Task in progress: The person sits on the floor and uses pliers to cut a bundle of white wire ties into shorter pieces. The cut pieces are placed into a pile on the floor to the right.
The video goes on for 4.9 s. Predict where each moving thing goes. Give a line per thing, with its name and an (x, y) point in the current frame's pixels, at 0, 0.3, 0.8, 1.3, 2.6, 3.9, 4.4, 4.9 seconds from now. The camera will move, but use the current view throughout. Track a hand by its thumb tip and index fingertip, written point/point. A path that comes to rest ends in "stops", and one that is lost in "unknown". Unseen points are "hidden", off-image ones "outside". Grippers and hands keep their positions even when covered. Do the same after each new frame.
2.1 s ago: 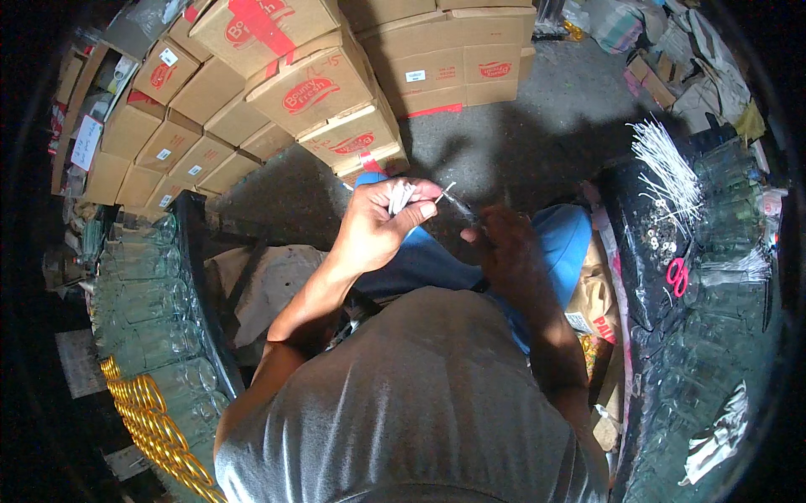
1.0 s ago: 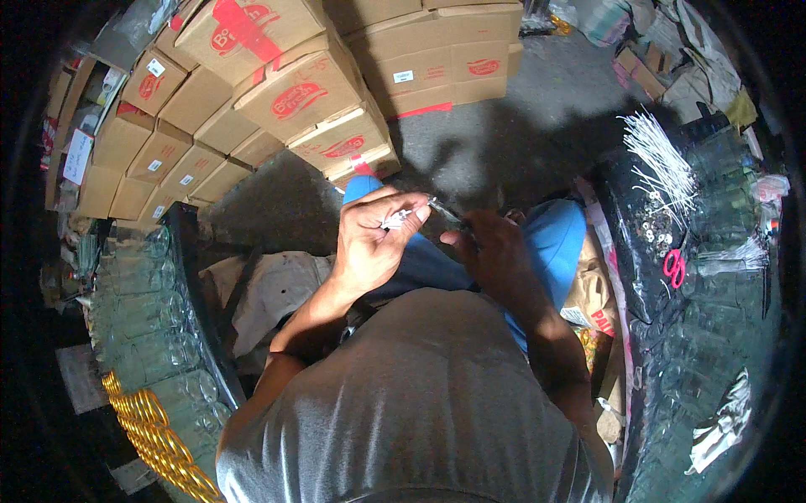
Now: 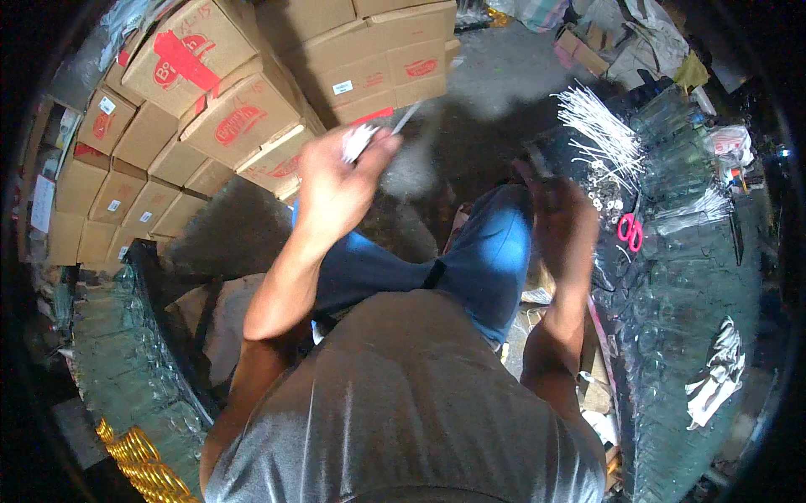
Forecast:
bundle of white wire ties: (356, 142) (549, 125) (410, 181) (343, 206) (303, 203) (294, 187) (301, 235) (397, 224)
metal pliers: (539, 163) (614, 199) (604, 184) (644, 187) (368, 114) (351, 128) (379, 140) (464, 196)
single white wire tie: hidden hidden hidden (371, 177) (326, 166) (315, 172) (338, 211) hidden
left hand: (388, 144)/(382, 145) (551, 144)/(539, 134) (438, 160)/(445, 163) (366, 187)/(367, 186) (317, 174)/(331, 179) (320, 174)/(325, 181) (333, 219)/(340, 226) (411, 233)/(418, 229)
right hand: (539, 194)/(545, 186) (606, 206)/(615, 204) (608, 206)/(615, 202) (606, 184)/(609, 176) (337, 153)/(334, 150) (330, 161)/(332, 163) (350, 200)/(348, 196) (438, 225)/(439, 219)

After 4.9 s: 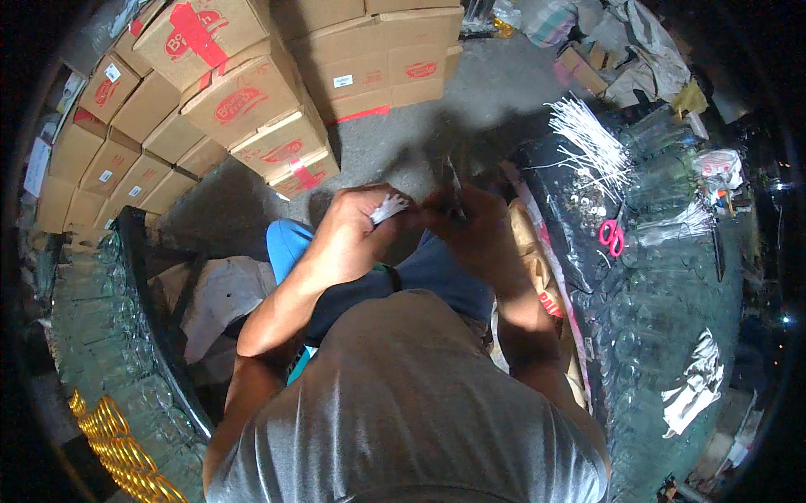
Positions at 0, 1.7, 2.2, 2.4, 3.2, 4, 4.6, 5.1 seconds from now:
bundle of white wire ties: (388, 209) (340, 198) (353, 186) (353, 192) (342, 193) (337, 192) (332, 196) (334, 198)
metal pliers: (455, 189) (418, 192) (461, 161) (461, 164) (439, 168) (427, 188) (411, 202) (407, 207)
single white wire tie: hidden (355, 249) (372, 218) (367, 228) (362, 243) (360, 241) (357, 232) (355, 226)
left hand: (401, 219)/(408, 215) (381, 200)/(383, 175) (391, 184)/(393, 185) (394, 194)/(394, 185) (391, 201)/(388, 170) (382, 186)/(381, 164) (375, 189)/(376, 178) (375, 203)/(378, 195)
right hand: (427, 213)/(429, 209) (399, 205)/(402, 188) (422, 176)/(416, 167) (418, 182)/(414, 174) (405, 189)/(398, 185) (399, 191)/(402, 177) (425, 228)/(443, 213) (427, 226)/(445, 217)

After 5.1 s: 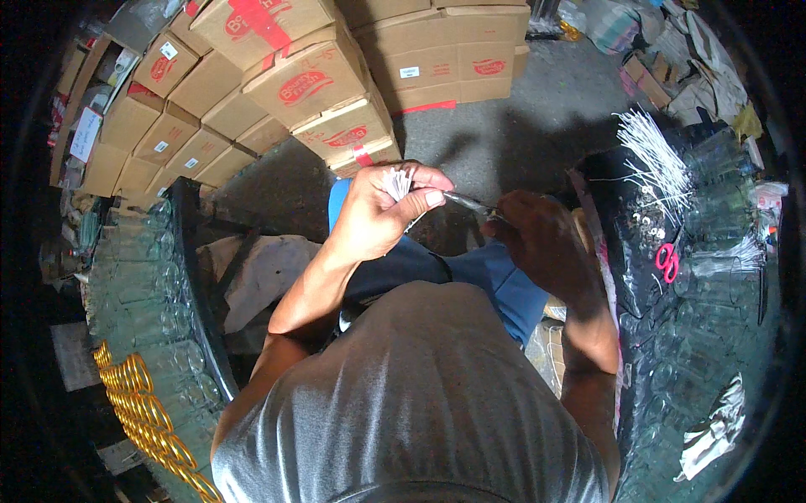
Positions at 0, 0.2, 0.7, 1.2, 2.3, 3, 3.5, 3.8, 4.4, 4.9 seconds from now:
bundle of white wire ties: (399, 187) (399, 186) (400, 187) (395, 183) (466, 236) (455, 212) (443, 204) (440, 204) (437, 204) (423, 198)
metal pliers: (472, 205) (474, 204) (475, 200) (478, 192) (645, 219) (674, 223) (549, 157) (538, 161) (525, 175) (500, 185)
left hand: (440, 197)/(444, 190) (443, 195)/(447, 187) (441, 187)/(445, 178) (436, 189)/(437, 175) (487, 228)/(497, 216) (480, 197)/(485, 191) (469, 181)/(475, 184) (466, 178)/(474, 184) (462, 178)/(472, 183) (455, 177)/(461, 179)
right hand: (490, 226)/(509, 220) (486, 230)/(506, 223) (472, 226)/(490, 210) (485, 215)/(501, 193) (646, 235)/(656, 234) (661, 224)/(668, 225) (503, 170)/(497, 167) (492, 168)/(492, 168) (488, 173)/(487, 169) (479, 176)/(482, 168)

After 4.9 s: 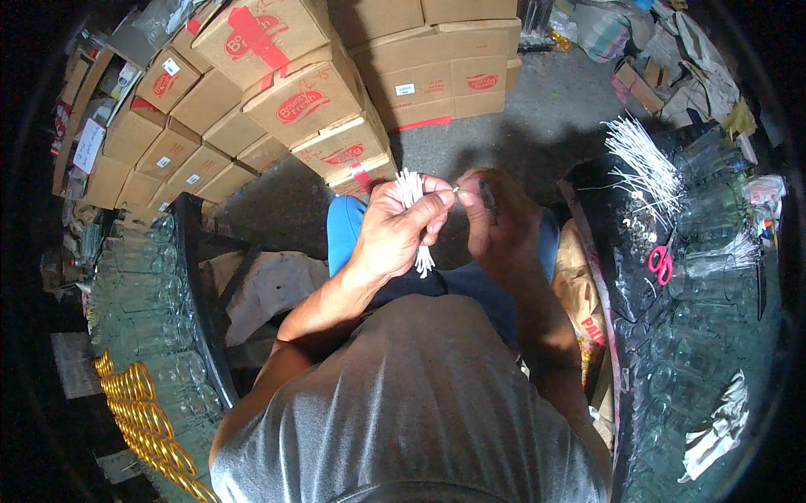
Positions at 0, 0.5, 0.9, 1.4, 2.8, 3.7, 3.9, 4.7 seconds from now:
bundle of white wire ties: (414, 214) (395, 200) (402, 204) (405, 207) (446, 248) (439, 228) (435, 228) (437, 220)
metal pliers: (487, 199) (477, 192) (471, 199) (471, 207) (703, 220) (637, 217) (635, 215) (539, 166)
left hand: (444, 192)/(450, 195) (426, 182)/(426, 176) (435, 190)/(435, 186) (438, 194)/(439, 191) (462, 249)/(465, 233) (462, 211)/(467, 207) (460, 205)/(464, 206) (463, 199)/(467, 202)
right hand: (467, 191)/(470, 183) (481, 212)/(504, 213) (472, 225)/(494, 208) (462, 228)/(490, 215) (680, 225)/(689, 232) (635, 233)/(642, 226) (636, 231)/(643, 225) (495, 190)/(492, 184)

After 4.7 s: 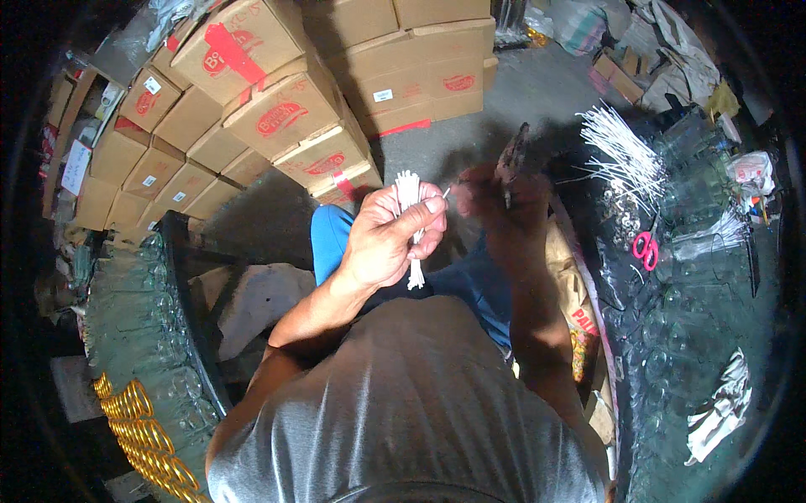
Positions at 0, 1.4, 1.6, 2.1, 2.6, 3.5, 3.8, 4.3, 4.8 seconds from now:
bundle of white wire ties: (411, 223) (397, 219) (397, 220) (396, 221) (390, 216) (377, 205) (380, 205) (383, 209) (379, 202)
metal pliers: (510, 161) (479, 182) (480, 184) (478, 183) (477, 184) (458, 175) (449, 199) (452, 206) (470, 219)
left hand: (435, 200)/(439, 203) (422, 194)/(431, 198) (419, 193)/(429, 198) (422, 198)/(433, 199) (421, 198)/(430, 199) (411, 188)/(413, 184) (412, 190)/(415, 186) (416, 196)/(418, 193) (414, 189)/(417, 189)
right hand: (467, 188)/(464, 182) (446, 185)/(443, 183) (448, 185)/(443, 181) (445, 186)/(441, 181) (441, 190)/(439, 186) (452, 197)/(465, 194) (454, 222)/(478, 219) (448, 228)/(473, 211) (465, 224)/(471, 197)

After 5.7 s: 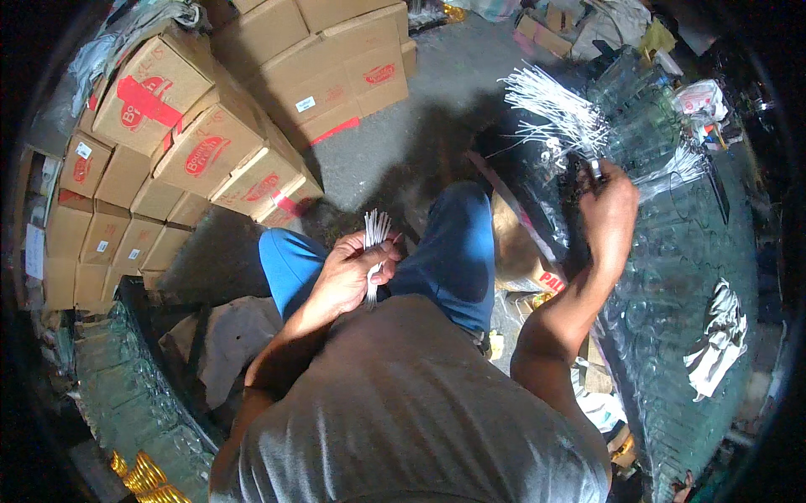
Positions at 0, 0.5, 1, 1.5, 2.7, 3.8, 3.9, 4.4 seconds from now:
bundle of white wire ties: (374, 251) (362, 235) (338, 227) (328, 229) (309, 227) (320, 204) (338, 212) (335, 233)
metal pliers: (593, 163) (563, 162) (529, 151) (403, 148) (379, 205) (404, 180) (403, 197) (624, 130)
left hand: (390, 249)/(395, 244) (380, 228)/(385, 216) (357, 211)/(362, 211) (348, 213)/(361, 209) (327, 210)/(337, 207) (345, 206)/(354, 206) (362, 215)/(369, 215) (352, 216)/(358, 214)
right hand: (589, 172)/(597, 171) (573, 181)/(580, 170) (480, 169)/(480, 163) (365, 192)/(359, 191) (393, 225)/(410, 208) (381, 219)/(381, 190) (368, 216)/(366, 194) (609, 151)/(620, 146)

